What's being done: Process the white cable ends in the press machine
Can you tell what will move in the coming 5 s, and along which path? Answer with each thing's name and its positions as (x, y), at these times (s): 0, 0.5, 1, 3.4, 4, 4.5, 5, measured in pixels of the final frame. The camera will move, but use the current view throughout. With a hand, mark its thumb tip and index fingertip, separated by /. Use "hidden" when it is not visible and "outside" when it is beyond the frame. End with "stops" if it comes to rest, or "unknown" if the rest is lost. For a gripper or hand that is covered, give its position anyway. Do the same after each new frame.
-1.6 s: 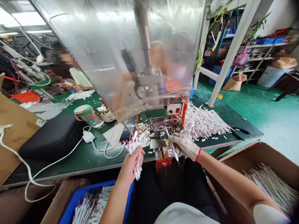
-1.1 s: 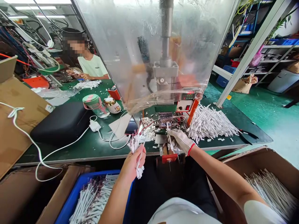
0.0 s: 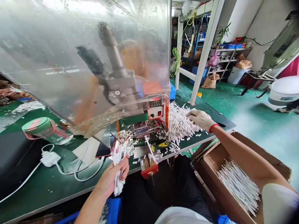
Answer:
bundle of white cables: (118, 165) (144, 151) (116, 172) (135, 156) (129, 161) (115, 173) (116, 174)
short white cable: hidden hidden (174, 144) (148, 150) (135, 155) (123, 170) (127, 167)
short white cable: hidden hidden hidden hidden (155, 152) (148, 153) (147, 152)
left hand: (129, 158)/(128, 163) (150, 145)/(149, 151) (126, 162)/(126, 173) (145, 152)/(143, 157) (138, 154)/(137, 162) (124, 166)/(125, 176) (128, 167)/(127, 175)

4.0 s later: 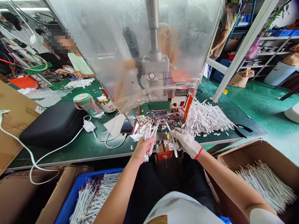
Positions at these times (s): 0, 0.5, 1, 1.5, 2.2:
bundle of white cables: (148, 141) (136, 148) (137, 149) (144, 148) (157, 136)
short white cable: (154, 137) (143, 147) (146, 145) (155, 141) hidden
short white cable: (172, 139) (164, 139) (164, 138) (163, 140) (162, 137)
left hand: (156, 137)/(154, 144) (144, 144)/(144, 153) (147, 145)/(145, 152) (154, 148)/(150, 155) (163, 135)/(161, 141)
right hand: (170, 131)/(173, 137) (162, 128)/(165, 132) (161, 127)/(163, 131) (159, 131)/(162, 135) (176, 135)/(179, 140)

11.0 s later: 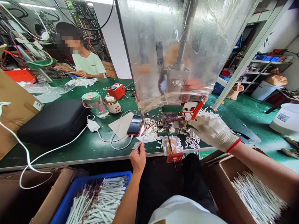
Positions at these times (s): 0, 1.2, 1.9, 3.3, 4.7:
scraper with yellow and black handle: (186, 125) (185, 139) (175, 139) stops
short white cable: (141, 143) (140, 144) (154, 157) (172, 142) (170, 137)
left hand: (143, 144)/(144, 145) (143, 144)/(144, 145) (159, 138)/(158, 141) (158, 151)/(158, 153) (173, 132)/(172, 137)
right hand: (191, 130)/(192, 123) (186, 133)/(186, 126) (181, 141)/(179, 137) (170, 132)/(169, 138) (220, 112)/(218, 108)

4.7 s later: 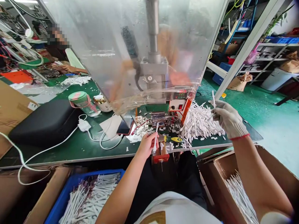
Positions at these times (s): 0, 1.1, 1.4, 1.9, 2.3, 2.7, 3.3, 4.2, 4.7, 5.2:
short white cable: (156, 138) (144, 151) (156, 151) (140, 142) (153, 131) (136, 143) (130, 149) (154, 152) (150, 138) (152, 134)
short white cable: (214, 103) (160, 140) (160, 139) (160, 139) (159, 139) (144, 150) (136, 157) (161, 161) (152, 139) hidden
short white cable: hidden hidden hidden hidden (215, 118) (169, 139) (161, 142) (162, 139) (162, 139) (158, 138)
left hand: (159, 132)/(159, 138) (147, 146)/(147, 153) (159, 152)/(152, 160) (148, 141)/(147, 146) (162, 133)/(161, 139) (146, 143)/(145, 150) (140, 148)/(139, 158) (158, 162)/(156, 169) (158, 140)/(156, 142) (160, 135)/(159, 142)
right hand: (213, 110)/(212, 105) (160, 130)/(164, 134) (164, 151)/(166, 154) (203, 118)/(204, 120) (211, 118)/(210, 114) (166, 137)/(170, 143) (160, 131)/(162, 137) (171, 158)/(171, 163) (199, 117)/(200, 116) (196, 117)/(196, 113)

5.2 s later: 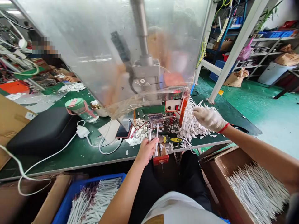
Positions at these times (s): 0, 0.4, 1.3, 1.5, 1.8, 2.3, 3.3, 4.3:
short white cable: (156, 139) (143, 148) (143, 150) (151, 146) (160, 158) hidden hidden hidden
short white cable: (194, 113) (182, 131) (161, 142) (160, 140) (160, 140) (160, 140) (152, 158) (148, 147)
short white cable: hidden hidden hidden hidden hidden hidden (159, 151) (156, 175)
left hand: (158, 136)/(158, 143) (145, 141)/(145, 149) (144, 149)/(145, 155) (148, 151)/(146, 156) (154, 160)/(153, 163) (160, 138)/(158, 140) (151, 159)/(154, 163) (148, 157)/(151, 163)
right hand: (193, 115)/(193, 111) (178, 132)/(180, 129) (159, 132)/(160, 137) (160, 133)/(162, 135) (170, 152)/(171, 156) (197, 111)/(199, 108) (164, 141)/(161, 140) (158, 183)/(158, 188)

